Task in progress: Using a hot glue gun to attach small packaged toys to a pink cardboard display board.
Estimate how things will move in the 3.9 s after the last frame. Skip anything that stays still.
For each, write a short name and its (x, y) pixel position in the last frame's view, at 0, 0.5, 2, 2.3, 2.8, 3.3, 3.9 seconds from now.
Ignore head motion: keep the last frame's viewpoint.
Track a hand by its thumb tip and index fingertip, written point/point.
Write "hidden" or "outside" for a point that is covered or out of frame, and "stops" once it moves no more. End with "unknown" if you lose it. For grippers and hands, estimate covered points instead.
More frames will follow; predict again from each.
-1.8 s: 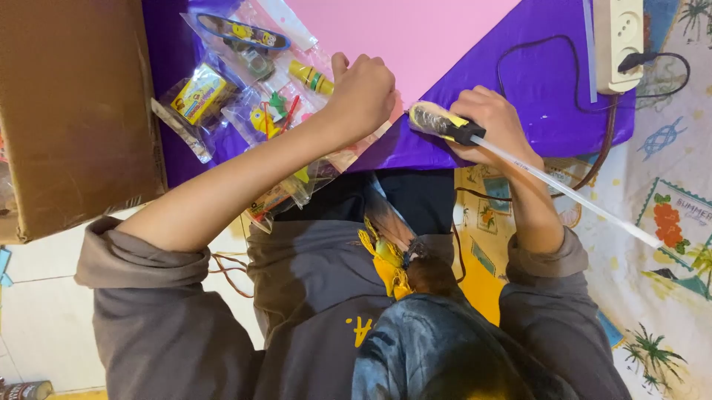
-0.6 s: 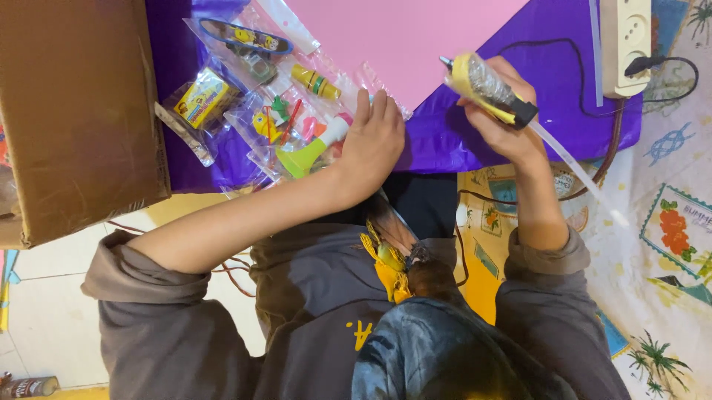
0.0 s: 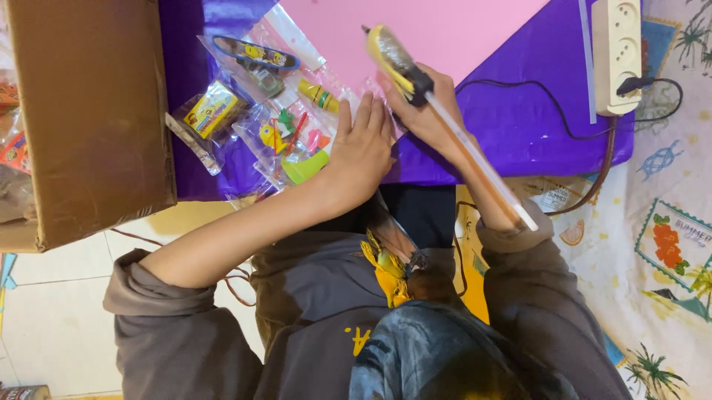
yellow and black hot glue gun: (398, 64) (391, 92) (447, 100) (435, 94) (426, 94) stops
left hand: (388, 154)/(387, 108) (386, 138)/(387, 109) (384, 160)/(402, 132) (383, 162)/(387, 141) (378, 167)/(377, 149) (223, 157)/(220, 134) (85, 215)/(72, 223)
right hand: (381, 82)/(399, 96) (384, 109)/(406, 116) (464, 106)/(464, 85) (444, 91)/(461, 79) (489, 103)/(464, 70) (399, 91)/(380, 82) (210, 105)/(177, 123)

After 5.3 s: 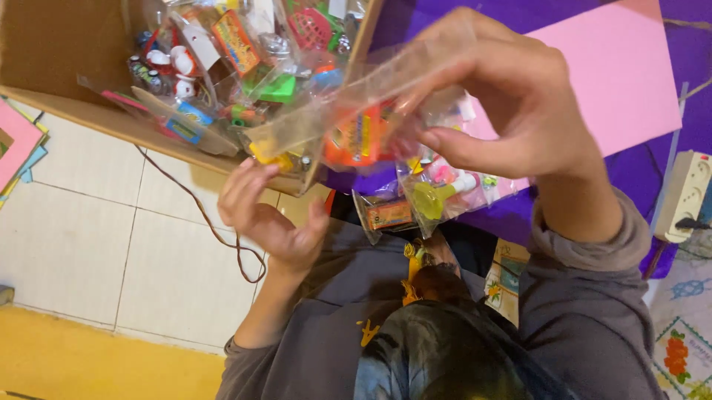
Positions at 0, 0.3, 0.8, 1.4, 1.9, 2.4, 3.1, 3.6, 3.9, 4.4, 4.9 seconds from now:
clear packet with red toy box: (356, 133) (471, 204) (481, 165) (487, 150) (464, 146) (470, 145) (488, 143) (484, 160) (474, 164) (499, 149) (473, 144)
left hand: (316, 197)/(264, 177) (438, 226)/(380, 136) (459, 160)/(441, 126) (440, 138)/(433, 142) (432, 134)/(426, 122) (474, 134)/(468, 124) (516, 132)/(506, 66) (533, 140)/(509, 146) (517, 162)/(504, 142) (475, 109)/(491, 117) (497, 124)/(463, 101)
right hand: (416, 124)/(409, 106) (479, 185)/(455, 187) (522, 171)/(518, 125) (540, 144)/(553, 128) (513, 144)/(508, 132) (511, 144)/(512, 137) (563, 132)/(556, 127) (526, 154)/(551, 118) (528, 150)/(540, 136) (565, 143)/(577, 117) (514, 144)/(533, 117)

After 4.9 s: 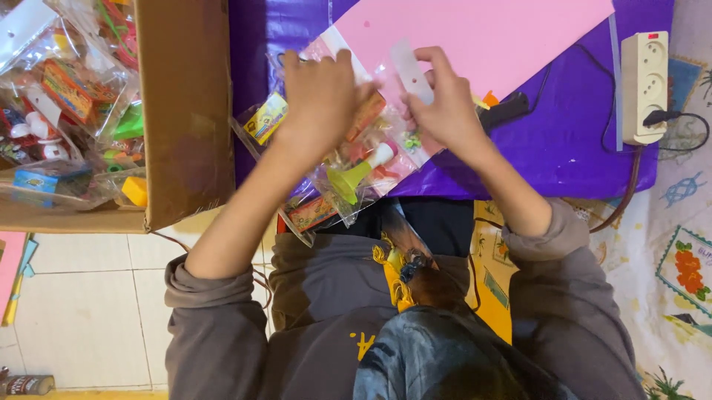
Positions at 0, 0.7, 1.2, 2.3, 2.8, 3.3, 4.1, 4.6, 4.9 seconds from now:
yellow and black hot glue gun: (489, 114) (489, 114) (489, 114) (566, 8) (466, 10) (429, 13) (411, 20) stops
clear packet with red toy box: (365, 113) (379, 115) (388, 111) (392, 118) (388, 115) (385, 117) (387, 124) stops
left hand: (383, 83)/(341, 71) (385, 107)/(381, 101) (378, 109)/(379, 116) (375, 112)/(396, 80) (372, 115)/(389, 81) (379, 118)/(377, 90) (374, 127)/(376, 94) (376, 128)/(376, 94) (377, 134)/(376, 95)
right hand: (406, 98)/(409, 62) (406, 108)/(402, 81) (503, 99)/(479, 71) (504, 89)/(489, 62) (447, 75)/(442, 73) (434, 83)/(438, 80) (427, 87)/(436, 85) stops

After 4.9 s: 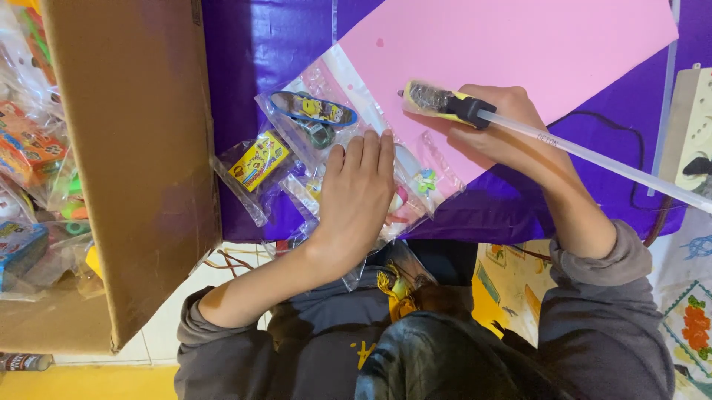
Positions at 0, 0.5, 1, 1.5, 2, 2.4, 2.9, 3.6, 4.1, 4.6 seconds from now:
yellow and black hot glue gun: (447, 104) (446, 112) (441, 125) (436, 137) (467, 117) (492, 123) (502, 117) (504, 115) (503, 115) (520, 69)
clear packet with red toy box: (398, 170) (397, 170) (397, 170) (396, 168) (396, 164) (400, 154) (403, 138) stops
left hand: (384, 174)/(385, 135) (384, 175)/(385, 135) (386, 176)/(385, 135) (383, 171)/(384, 134) (383, 164)/(395, 125) (381, 158)/(406, 114) (385, 152)/(414, 109) (386, 146)/(402, 112) (382, 148)/(393, 118) (391, 147)/(394, 118)
right hand: (448, 123)/(453, 118) (452, 133)/(453, 124) (442, 149)/(451, 130) (447, 154)/(453, 135) (465, 149)/(475, 159) (477, 150)/(489, 168) (485, 146)/(490, 154) (489, 146)/(491, 153) (486, 145)/(490, 153) (492, 90)/(476, 93)

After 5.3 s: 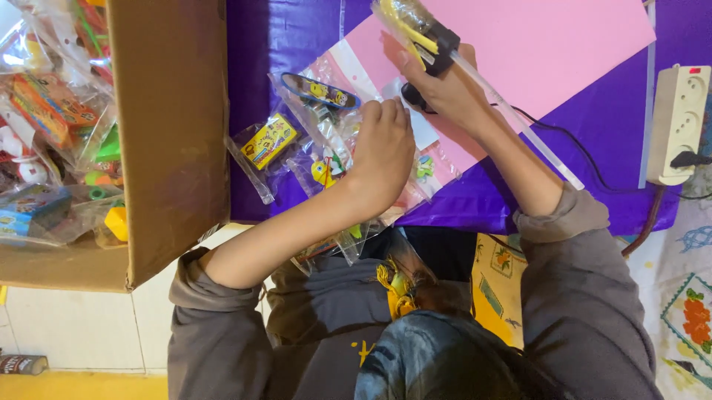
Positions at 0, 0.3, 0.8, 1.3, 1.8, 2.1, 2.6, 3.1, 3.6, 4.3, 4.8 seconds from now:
yellow and black hot glue gun: (417, 33) (398, 41) (374, 34) (377, 39) (390, 50) (498, 49) (526, 104) (527, 127) (512, 128) (460, 109) (453, 105)
clear packet with red toy box: (409, 131) (412, 135) (411, 136) (411, 137) (411, 137) (406, 131) (387, 153) (376, 156) (363, 159) (351, 119) (353, 115)
left hand: (399, 136)/(399, 121) (400, 142)/(398, 130) (400, 142)/(396, 133) (400, 142)/(397, 131) (396, 145)/(397, 128) (395, 131)/(396, 122) (394, 139)/(398, 113) (391, 140)/(386, 136) (402, 116)/(383, 127) (386, 86)/(382, 93) (390, 88)/(382, 90)
right hand: (399, 51)/(386, 41) (392, 66)/(408, 72) (372, 62)/(386, 54) (375, 64)/(386, 58) (386, 76)/(403, 77) (484, 68)/(463, 74) (533, 127)/(485, 151) (515, 163)/(493, 162) (506, 153)/(488, 148) (465, 129)/(466, 128) (460, 124)/(468, 130)

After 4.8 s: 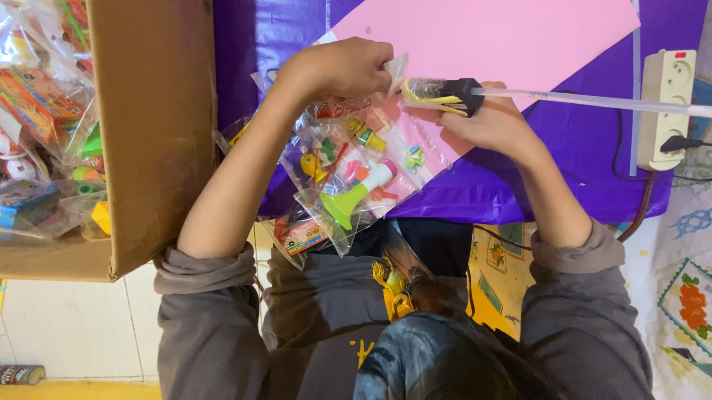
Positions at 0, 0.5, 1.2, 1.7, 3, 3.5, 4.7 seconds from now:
yellow and black hot glue gun: (443, 96) (441, 98) (443, 102) (443, 103) (442, 106) (444, 112) (381, 36)
clear packet with red toy box: (343, 107) (340, 107) (342, 110) (343, 111) (342, 112) (343, 118) (345, 144)
left hand: (379, 79)/(371, 81) (378, 79)/(373, 83) (379, 80)/(372, 84) (377, 81)/(372, 86) (377, 84)/(370, 88) (379, 91)/(368, 97) (385, 103)/(371, 108)
right hand: (450, 114)/(458, 120) (439, 111)/(409, 98) (418, 117)/(421, 116) (447, 123)/(458, 127) (453, 126)/(470, 130) (464, 131)/(483, 135) (371, 60)/(390, 78)

